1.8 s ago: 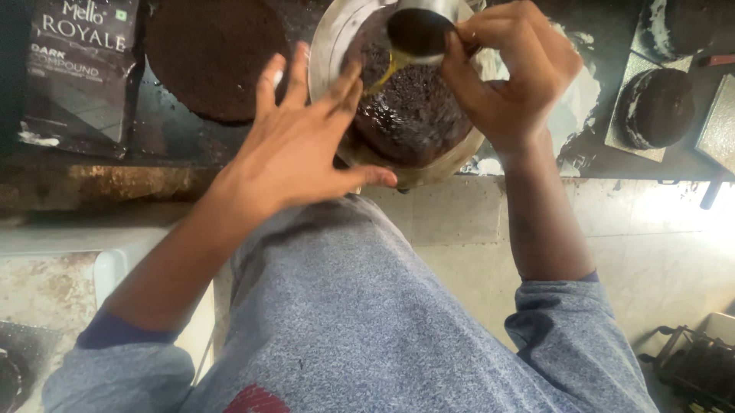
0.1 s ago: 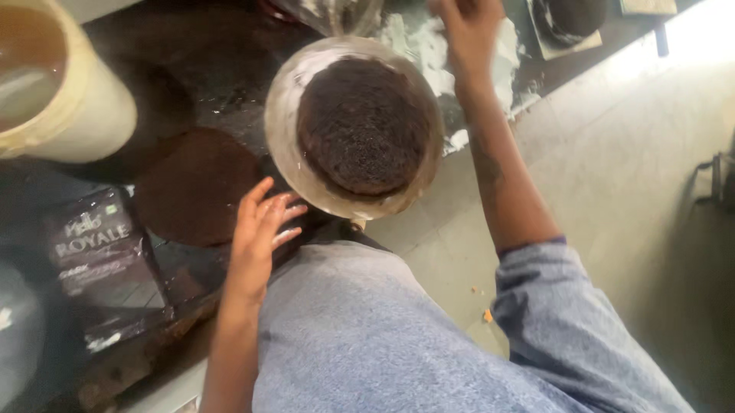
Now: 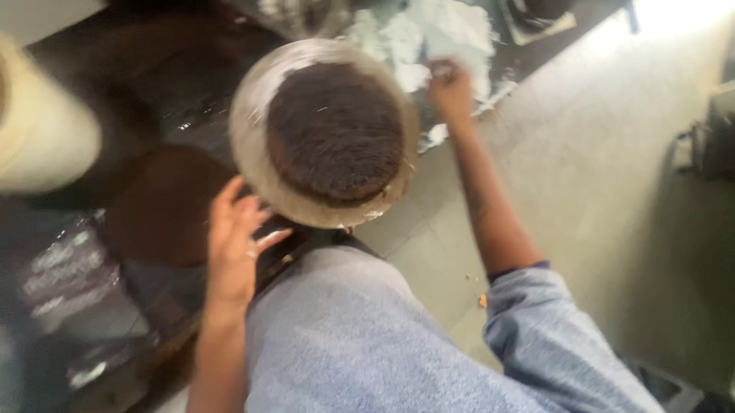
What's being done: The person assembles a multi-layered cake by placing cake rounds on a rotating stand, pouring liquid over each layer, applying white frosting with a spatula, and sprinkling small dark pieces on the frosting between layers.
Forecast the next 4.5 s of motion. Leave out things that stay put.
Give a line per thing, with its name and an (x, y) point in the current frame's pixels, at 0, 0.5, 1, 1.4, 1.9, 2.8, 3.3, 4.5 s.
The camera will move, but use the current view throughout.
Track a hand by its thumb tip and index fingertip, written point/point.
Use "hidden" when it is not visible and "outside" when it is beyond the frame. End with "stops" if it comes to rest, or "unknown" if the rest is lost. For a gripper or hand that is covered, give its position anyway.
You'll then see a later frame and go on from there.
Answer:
long icing spatula with black handle: hidden (399, 110) (509, 70) (458, 171) (496, 157) (410, 150) (425, 135) (430, 176)
round metal cake turntable: (325, 132) (311, 134) (296, 136) (276, 140) (304, 131) (316, 129) (318, 126) (328, 136)
round chocolate cake layer: (335, 133) (314, 133) (293, 138) (273, 137) (306, 126) (316, 129) (324, 120) (332, 127)
left hand: (248, 202)/(244, 176) (243, 189)/(236, 166) (280, 243)/(253, 228) (239, 244)/(200, 236) (283, 218)/(269, 191) (267, 201)/(267, 190) (328, 205)/(299, 192) (285, 210)/(266, 185)
right hand: (434, 67)/(424, 59) (402, 119)/(401, 99) (539, 78)/(514, 62) (488, 190)/(469, 173) (522, 199)/(512, 174) (467, 201)/(444, 166) (486, 178)/(461, 156) (487, 196)/(465, 172)

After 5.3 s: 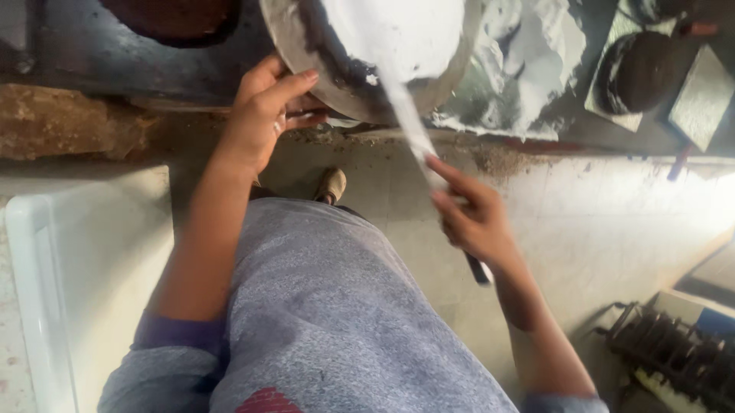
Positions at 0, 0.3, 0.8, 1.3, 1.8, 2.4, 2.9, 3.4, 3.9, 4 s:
long icing spatula with black handle: (417, 138) (462, 108) (423, 135) (414, 151) (513, 161) (520, 126) (485, 72) (462, 98) stops
round metal cake turntable: (371, 25) (374, 24) (381, 33) (388, 43) (399, 21) (393, 17) (382, 22) (377, 27) stops
round chocolate cake layer: (388, 25) (383, 24) (393, 35) (403, 47) (419, 19) (416, 16) (407, 16) (398, 17) stops
left hand: (310, 75)/(318, 63) (275, 35)/(278, 22) (297, 54)/(301, 49) (354, 149)/(352, 105) (344, 79)/(339, 53) (328, 21)/(319, 9) (275, 39)/(273, 25) (216, 127)/(209, 112) (190, 98)/(189, 81) (242, 55)/(242, 39)
right hand: (444, 187)/(440, 151) (467, 176)/(469, 139) (444, 190)/(444, 154) (430, 220)/(434, 178) (498, 184)/(518, 166) (500, 157)/(514, 130) (464, 114)/(482, 94) unknown

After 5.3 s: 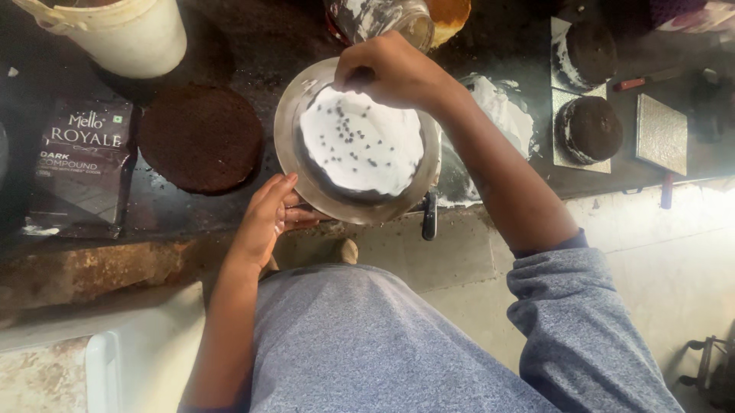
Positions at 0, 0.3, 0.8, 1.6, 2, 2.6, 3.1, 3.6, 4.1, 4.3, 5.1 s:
small steel cup: hidden hidden hidden hidden hidden hidden hidden outside outside outside (399, 93)
round chocolate cake layer: (201, 138) (201, 138) (201, 138) (198, 137) (228, 105) (366, 130) (360, 131) (356, 153) (356, 153) (356, 153) (366, 135)
handful of chocolate chips: (351, 132) (362, 140) (364, 146) (364, 146) (364, 146) hidden hidden hidden hidden hidden hidden
left hand: (289, 176)/(308, 177) (291, 178)/(311, 184) (218, 154)/(199, 151) (195, 122)/(138, 94) (246, 109)/(206, 70) (330, 123)/(303, 90) (277, 147)/(257, 105) (319, 238)/(302, 190) (283, 226)/(274, 187) (305, 214)/(282, 164) (379, 207)/(348, 144)
right hand: (347, 83)/(340, 83) (384, 78)/(367, 79) (394, 122)/(358, 117) (385, 137)/(383, 122) (398, 128)/(416, 69) (419, 123)/(446, 85) (363, 151)/(353, 138) outside outside outside (416, 80)/(423, 75)

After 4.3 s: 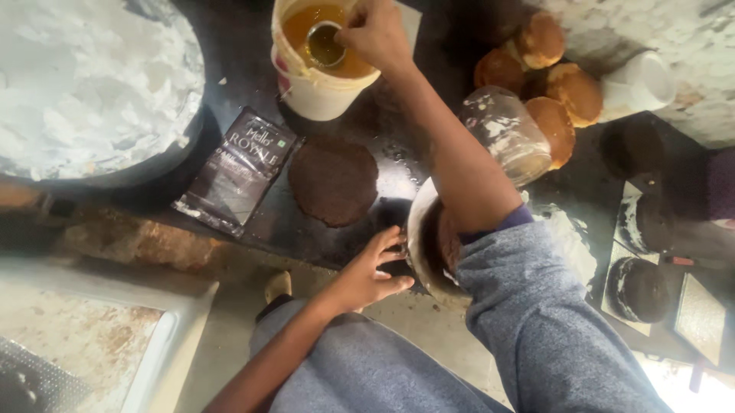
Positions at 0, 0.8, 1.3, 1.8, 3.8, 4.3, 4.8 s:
small steel cup: (325, 44) (523, 218) (521, 207) (533, 199) (552, 193) hidden hidden
round metal cake turntable: (454, 239) (469, 238) (470, 238) (470, 238) (460, 230) (464, 230) (472, 244)
round chocolate cake layer: (454, 239) (473, 234) (475, 233) (477, 233) (468, 226) (484, 226) (475, 242)
left hand: (408, 284)/(395, 231) (478, 305)/(464, 239) (476, 293)/(453, 220) (472, 295)/(446, 219) (409, 245)/(400, 223) (418, 280)/(408, 230) (405, 259)/(400, 200)
right hand: (329, 28)/(341, 21) (541, 213)/(549, 212) (542, 206)/(552, 208) (556, 199)/(566, 202) (564, 204)/(566, 223) unknown

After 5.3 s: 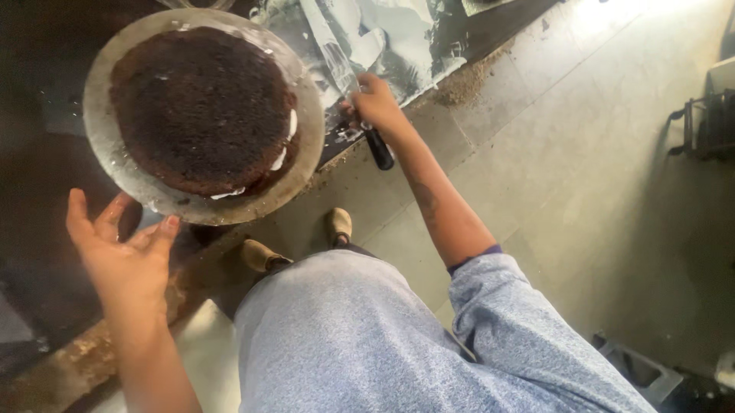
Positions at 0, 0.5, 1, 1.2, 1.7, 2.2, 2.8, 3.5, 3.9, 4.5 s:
long icing spatula with black handle: (342, 71) (404, 65) (394, 95) (399, 120) (322, 127) (392, 131) (332, 144) (335, 177) (316, 173) (348, 113)
round metal cake turntable: (203, 116) (171, 123) (176, 122) (182, 118) (189, 116) (193, 115) (207, 117) (212, 120) (212, 124) (214, 130)
round chocolate cake layer: (202, 110) (163, 119) (168, 114) (179, 109) (179, 106) (191, 105) (210, 107) (213, 104) (217, 111) (223, 119)
left hand: (173, 222)/(73, 191) (233, 236)/(199, 231) (147, 227)/(142, 208) (182, 219)/(191, 198) (139, 209)/(146, 185) (134, 207)/(130, 189) (260, 209)/(251, 189) (227, 185)/(222, 175) (192, 190)/(193, 175) (202, 188)/(208, 178)
right hand: (352, 99)/(351, 79) (438, 94)/(419, 67) (413, 145)/(406, 116) (421, 162)/(414, 137) (350, 166)/(345, 130) (440, 175)/(419, 146) (407, 174)/(382, 150) (401, 188)/(377, 164) (394, 180)/(367, 159) (393, 154)/(375, 125)

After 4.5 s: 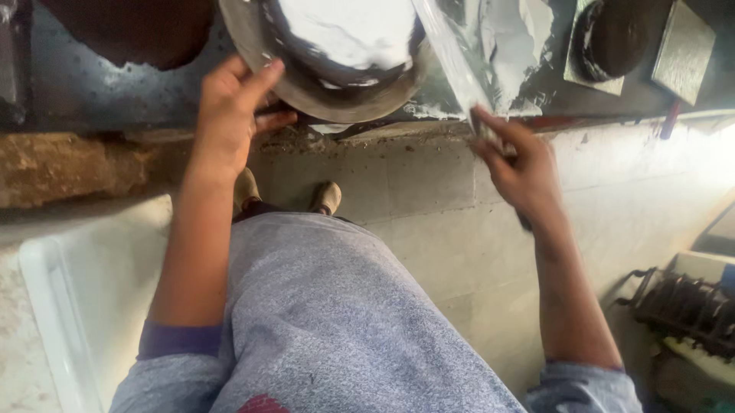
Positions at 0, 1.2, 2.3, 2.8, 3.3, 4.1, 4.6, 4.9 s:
long icing spatula with black handle: (465, 86) (429, 79) (440, 114) (494, 100) (452, 41) stops
round metal cake turntable: (327, 25) (336, 40) (357, 47) (382, 43) (375, 19) (357, 28) (364, 20) (364, 20)
round chocolate cake layer: (342, 21) (347, 39) (369, 44) (391, 36) (374, 16) (357, 18) (371, 14) (376, 15)
left hand: (283, 70)/(287, 67) (276, 64)/(282, 62) (331, 159)/(335, 122) (311, 91)/(310, 61) (271, 64)/(260, 40) (250, 99)/(245, 74) (266, 51)/(271, 22) (290, 73)/(306, 67)
right hand: (463, 154)/(465, 118) (441, 155)/(429, 122) (455, 169)/(455, 136) (486, 133)/(502, 119) outside outside outside outside

